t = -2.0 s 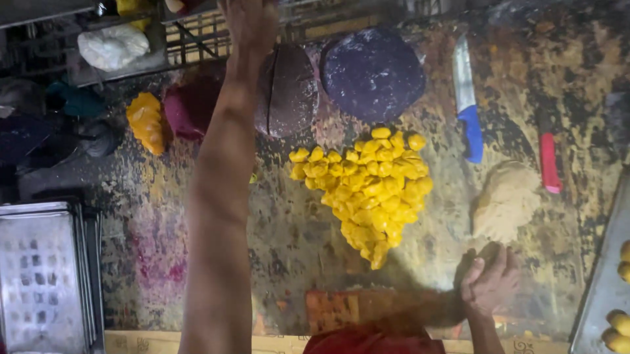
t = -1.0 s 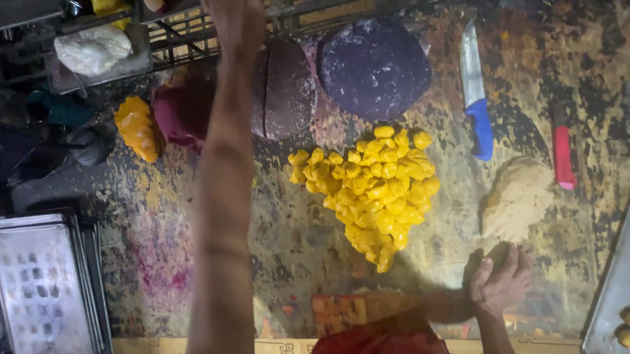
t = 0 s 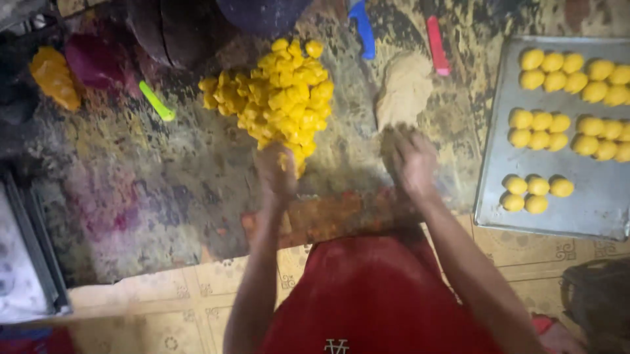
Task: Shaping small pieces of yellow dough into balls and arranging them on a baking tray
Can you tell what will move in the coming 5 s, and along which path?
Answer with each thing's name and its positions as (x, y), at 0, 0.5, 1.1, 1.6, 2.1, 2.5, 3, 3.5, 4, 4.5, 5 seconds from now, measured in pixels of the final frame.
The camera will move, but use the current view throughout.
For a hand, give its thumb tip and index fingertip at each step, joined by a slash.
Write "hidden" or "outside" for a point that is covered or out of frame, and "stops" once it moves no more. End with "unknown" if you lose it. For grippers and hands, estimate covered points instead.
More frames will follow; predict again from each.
yellow dough ball: hidden (364, 214) (345, 170) (379, 191) (393, 194) (394, 206) (398, 210) (594, 207) (561, 206) (536, 204) (536, 204)
yellow dough ball: (537, 186) (537, 186) (537, 186) (537, 186) (537, 186) (537, 186) (537, 186) (537, 186) (543, 191) (523, 185) (523, 185)
yellow dough ball: (561, 187) (561, 187) (561, 187) (561, 187) (561, 187) (561, 187) (561, 187) (561, 187) (559, 192) (541, 188) (541, 188)
yellow dough ball: (512, 202) (512, 202) (512, 202) (512, 202) (512, 202) (512, 202) (512, 202) (512, 202) (525, 207) (502, 200) (502, 200)
yellow dough ball: (537, 205) (537, 205) (537, 205) (537, 205) (537, 205) (537, 205) (537, 205) (537, 205) (539, 208) (520, 202) (520, 202)
left hand: (292, 159)/(287, 155) (373, 224)/(368, 207) (348, 172)/(347, 172) (384, 198)/(380, 182) (397, 199)/(398, 190) (395, 209)/(403, 200) (396, 192)/(399, 177) (457, 216)/(462, 210) (561, 218)/(567, 180) (525, 216)/(520, 175) (300, 168)/(300, 161)
right hand: (387, 149)/(391, 134) (369, 143)/(374, 140) (346, 193)/(341, 187) (382, 200)/(380, 183) (398, 204)/(394, 198) (395, 204)/(394, 198) (405, 210)/(406, 197) (599, 207)/(594, 197) (572, 205)/(582, 186) (570, 211)/(580, 202) (398, 199)/(396, 191)

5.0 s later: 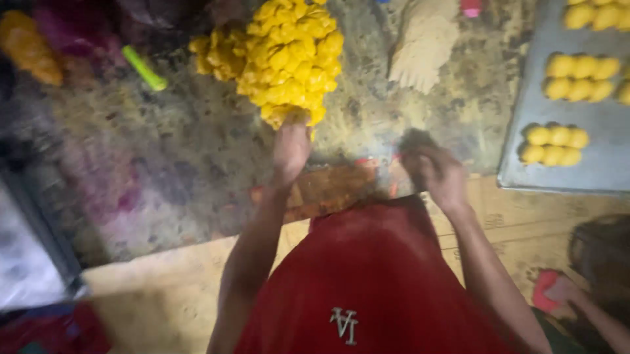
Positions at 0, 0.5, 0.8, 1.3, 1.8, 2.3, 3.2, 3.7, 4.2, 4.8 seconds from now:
yellow dough ball: (298, 120) (356, 177) (383, 167) (382, 128) (387, 152) (407, 154) (412, 165) (510, 150) (610, 135) (607, 140)
left hand: (311, 127)/(311, 118) (363, 185)/(360, 171) (392, 175)/(384, 161) (391, 132)/(386, 136) (389, 168)/(388, 147) (412, 152)/(409, 143) (419, 179)/(422, 150) (424, 160)/(426, 148) (352, 154)/(360, 142) (358, 173)/(358, 167)
right hand: (422, 157)/(420, 148) (420, 94)/(425, 75) (418, 90)/(421, 89) (389, 145)/(389, 139) (389, 159)/(390, 145) (419, 168)/(415, 148) (415, 163)/(415, 154) (527, 159)/(533, 151) (619, 147)/(603, 147) (406, 95)/(411, 82)

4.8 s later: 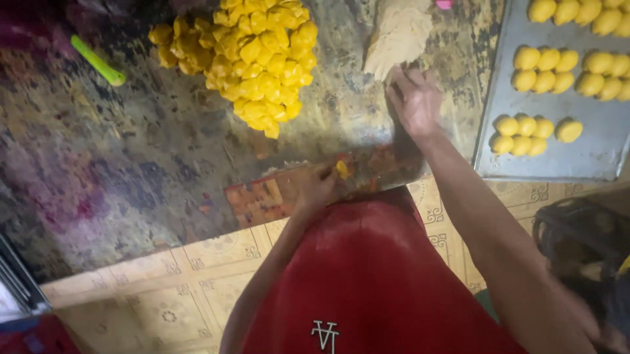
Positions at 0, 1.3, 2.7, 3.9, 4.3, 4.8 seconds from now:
yellow dough ball: (342, 169) (379, 153) (438, 148) (575, 148) stops
yellow dough ball: hidden hidden hidden (300, 103) (376, 169) (382, 118)
left hand: (341, 170)/(341, 164) (379, 157)/(377, 140) (396, 149)/(399, 132) (305, 101)/(300, 97) (370, 175)/(371, 165) (384, 130)/(380, 127)
right hand: (388, 89)/(393, 75) (384, 159)/(382, 137) (455, 151)/(457, 148) (420, 130)/(417, 119) (414, 67)/(417, 57) (386, 128)/(385, 121)

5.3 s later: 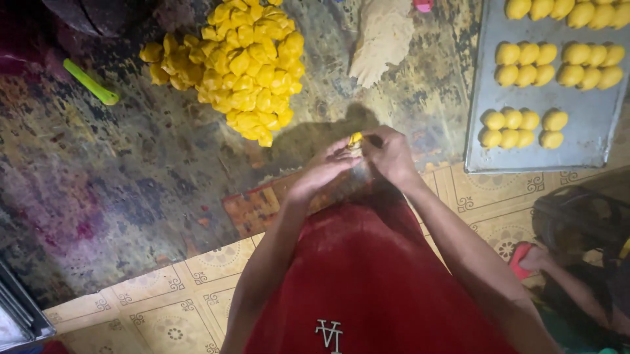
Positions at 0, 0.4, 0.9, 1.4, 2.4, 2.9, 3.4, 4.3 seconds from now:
yellow dough ball: (355, 142) (370, 140) (377, 150) (382, 151) (503, 131) (574, 120) stops
yellow dough ball: hidden hidden hidden hidden hidden (314, 91) (349, 173) (363, 148)
left hand: (361, 159)/(352, 138) (384, 152)/(378, 134) (389, 148)/(390, 140) (397, 178)/(397, 145) (346, 123)/(345, 114) (311, 109)/(307, 104) (346, 179)/(348, 175) (361, 154)/(353, 141)
right hand: (360, 144)/(357, 135) (380, 151)/(374, 133) (394, 157)/(390, 146) (392, 157)/(392, 155) (589, 122)/(592, 111) (397, 111)/(394, 102) (365, 82)/(368, 77) (366, 156)/(362, 143)

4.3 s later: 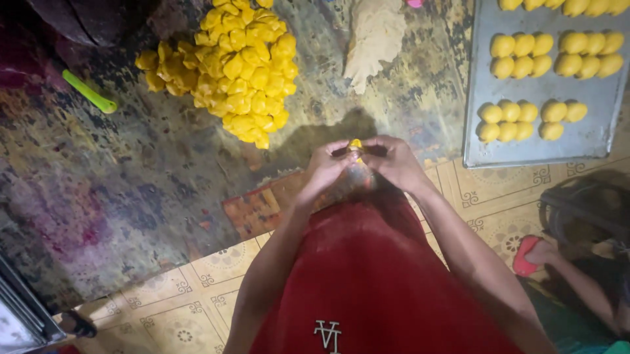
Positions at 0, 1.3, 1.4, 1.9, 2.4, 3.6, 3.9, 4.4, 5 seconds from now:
yellow dough ball: (356, 148) (382, 146) (383, 146) (590, 134) hidden (573, 131) stops
yellow dough ball: hidden hidden hidden hidden (275, 106) (353, 131) (354, 131) (358, 146) hidden
left hand: (359, 153)/(350, 140) (370, 158)/(374, 130) (367, 152)/(369, 123) (385, 151)/(391, 136) (295, 115)/(287, 103) (355, 134)/(350, 134) (354, 133)/(354, 137) (358, 150)/(357, 139) (350, 143)/(340, 139)
right hand: (363, 156)/(359, 142) (376, 145)/(376, 139) (374, 143)/(375, 137) (568, 141)/(567, 140) (558, 147)/(562, 140) (365, 128)/(365, 120) (368, 145)/(356, 138) (362, 159)/(359, 144) (372, 146)/(367, 133)

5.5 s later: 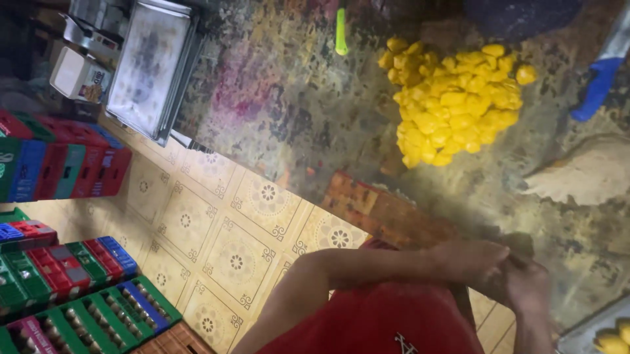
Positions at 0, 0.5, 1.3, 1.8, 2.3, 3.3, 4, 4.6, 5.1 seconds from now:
yellow dough piece: hidden hidden hidden (458, 179) (425, 238) (446, 198) (460, 233) (472, 241) (446, 245)
left hand: (496, 276)/(489, 277) (488, 268)/(523, 233) (500, 250)/(522, 236) (454, 175)/(460, 179) (425, 240)/(436, 229) (443, 206)/(451, 201) (455, 232)/(457, 233) (471, 235)/(477, 228) (443, 242)/(440, 241)
right hand: (500, 251)/(499, 257) (502, 264)/(512, 268) outside (548, 265)/(550, 252) (513, 177)/(525, 173) (458, 233)/(460, 207) (466, 243)/(467, 230) (479, 248)/(483, 233) (453, 242)/(462, 241)

